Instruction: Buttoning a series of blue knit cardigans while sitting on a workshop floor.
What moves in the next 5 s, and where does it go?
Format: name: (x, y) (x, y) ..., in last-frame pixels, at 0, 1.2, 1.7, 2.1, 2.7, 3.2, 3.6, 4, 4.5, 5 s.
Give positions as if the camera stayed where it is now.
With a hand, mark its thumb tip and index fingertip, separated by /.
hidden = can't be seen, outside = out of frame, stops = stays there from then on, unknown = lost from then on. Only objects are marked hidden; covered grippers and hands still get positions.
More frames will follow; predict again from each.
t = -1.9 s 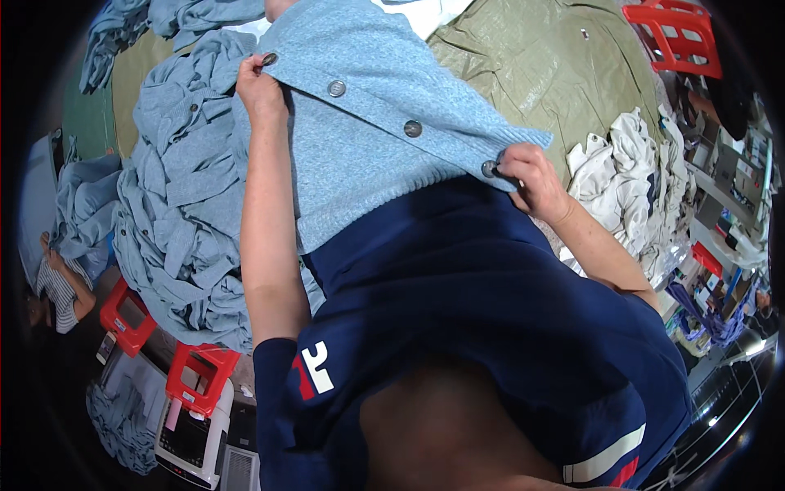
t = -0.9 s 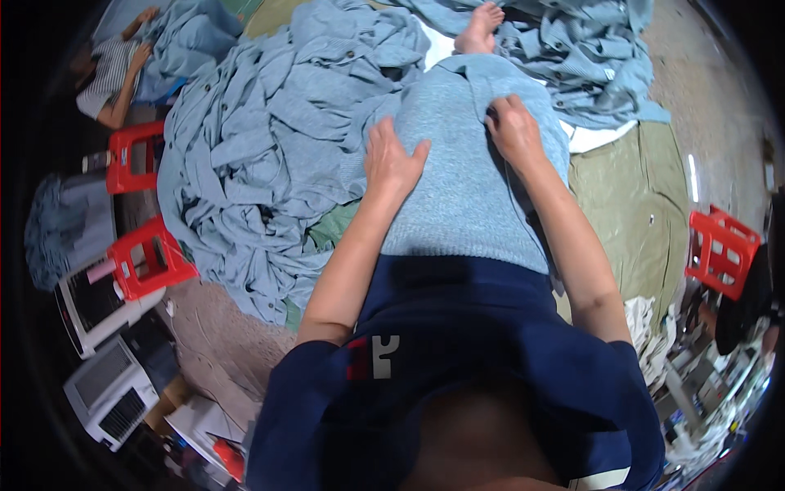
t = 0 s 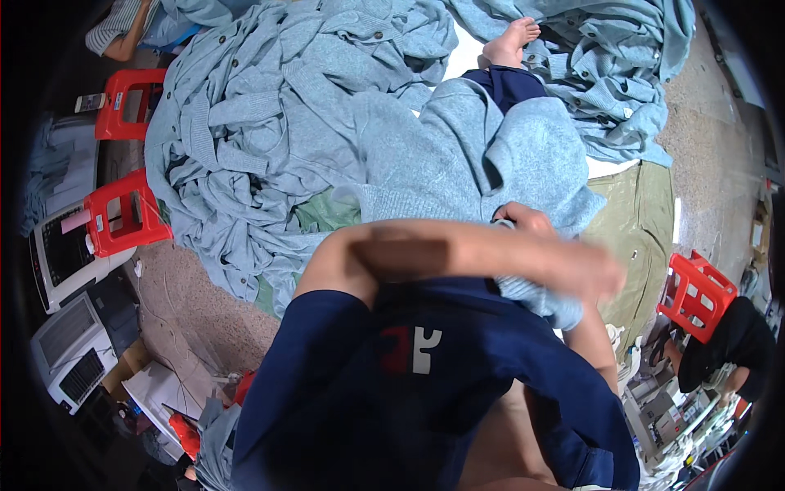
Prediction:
light blue knit cardigan: (478, 172) (493, 176) (479, 174) (473, 168) (488, 164) (479, 176) (515, 165) (508, 149) (498, 142) (496, 141)
left hand: (604, 284)/(607, 281) (342, 135)/(343, 94) (407, 168)/(399, 149) (358, 173)/(351, 170) (424, 172)/(421, 167) (410, 174)/(412, 158) (469, 155)/(473, 145) (487, 184)/(490, 185) (473, 212)/(469, 187) (471, 204)/(452, 188)
right hand: (503, 231)/(505, 221) (669, 171)/(672, 151) (585, 164)/(584, 158) (610, 158)/(606, 153) (590, 133)/(578, 123) (558, 179)/(558, 164) (482, 241)/(485, 236) (509, 218)/(510, 209) (482, 202)/(486, 176) (488, 201)/(494, 194)

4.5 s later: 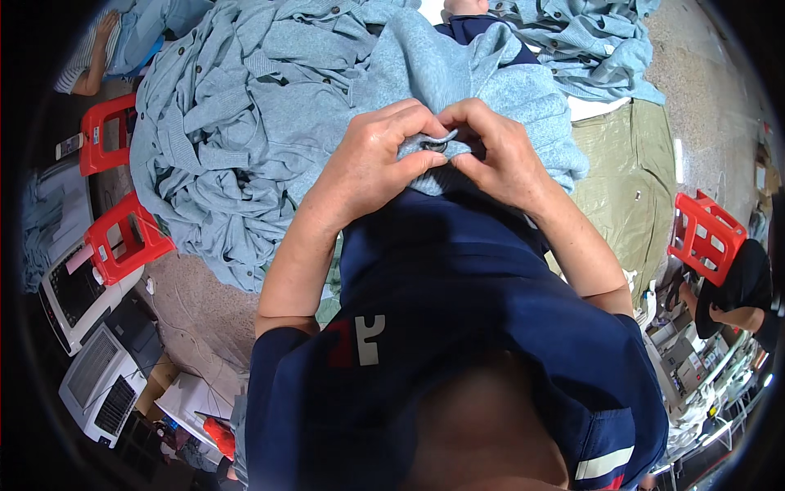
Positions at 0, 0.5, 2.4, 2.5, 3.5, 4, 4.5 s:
light blue knit cardigan: (460, 86) (460, 86) (456, 87) (457, 87) (481, 114) (472, 95) (473, 89)
left hand: (445, 161)/(437, 137) (443, 155)/(422, 141) (432, 162)/(424, 150) (430, 160)/(423, 151) (387, 191)/(380, 179) (465, 185)/(455, 147) (443, 159)/(440, 160)
right hand: (455, 151)/(453, 122) (462, 149)/(466, 140) (453, 149)/(450, 137) (454, 148)/(453, 138) (531, 184)/(536, 176) (480, 171)/(477, 157) (471, 152)/(478, 143)

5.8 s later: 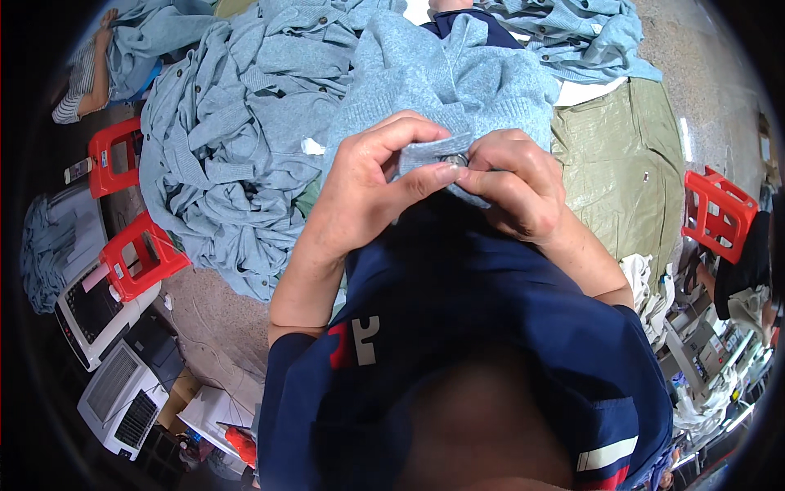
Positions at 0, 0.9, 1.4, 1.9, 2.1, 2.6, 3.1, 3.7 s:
light blue knit cardigan: (442, 88) (493, 71) (580, 15) (634, 16) (605, 38) stops
light blue knit cardigan: hidden hidden hidden hidden (319, 128) (275, 158) (240, 133) (270, 161)
left hand: (448, 167)/(441, 145) (407, 159)/(414, 148) (321, 128)/(315, 109) (316, 142)/(312, 131) (310, 133)/(296, 131) (239, 168)/(228, 181) (219, 125)/(221, 119) (458, 197)/(472, 206)
right hand: (466, 183)/(467, 171) (429, 161)/(427, 140) unknown

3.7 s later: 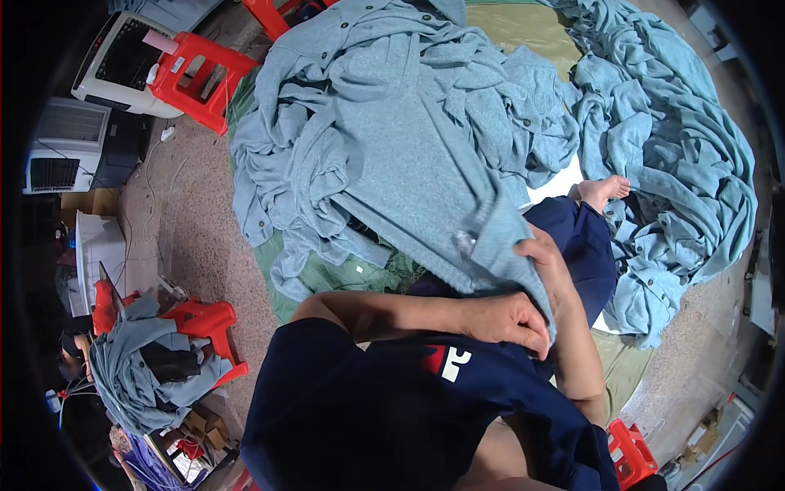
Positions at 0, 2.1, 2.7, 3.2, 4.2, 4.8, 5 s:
light blue knit cardigan: (429, 184) (528, 274) (480, 261) (605, 132) (542, 264) (579, 277) (559, 287)
left hand: (541, 350)/(538, 359) (553, 120)/(531, 100) (489, 242)/(504, 220) outside (536, 215)/(532, 219) (507, 222)/(512, 224) (497, 201)/(502, 209)
right hand: (517, 247)/(498, 223) (556, 369)/(557, 319) (529, 222)/(546, 213) (745, 344)/(748, 323) (569, 303)/(556, 295) (563, 335)/(566, 316) (526, 368)/(534, 340)

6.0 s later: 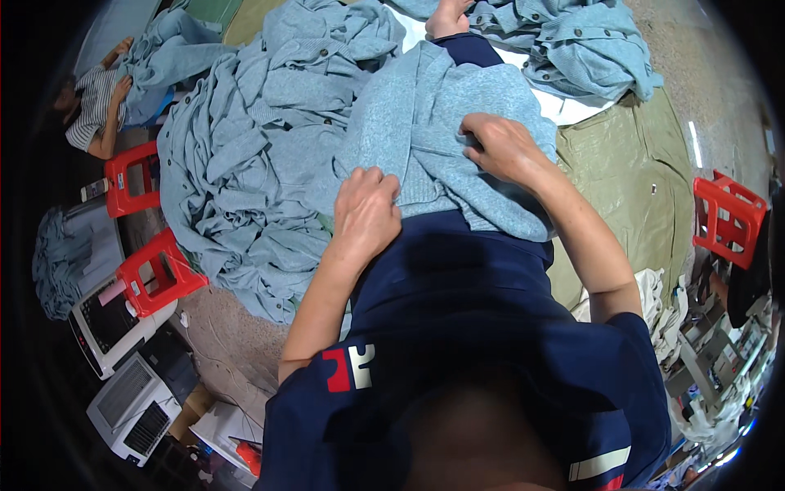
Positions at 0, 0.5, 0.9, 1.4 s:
left hand: (393, 199)/(388, 191) (398, 159)/(403, 149) (381, 165)/(375, 151) (384, 221)/(380, 214)
right hand: (469, 149)/(469, 135) (555, 132)/(549, 114) (478, 231)/(470, 224) (506, 225)/(495, 214)

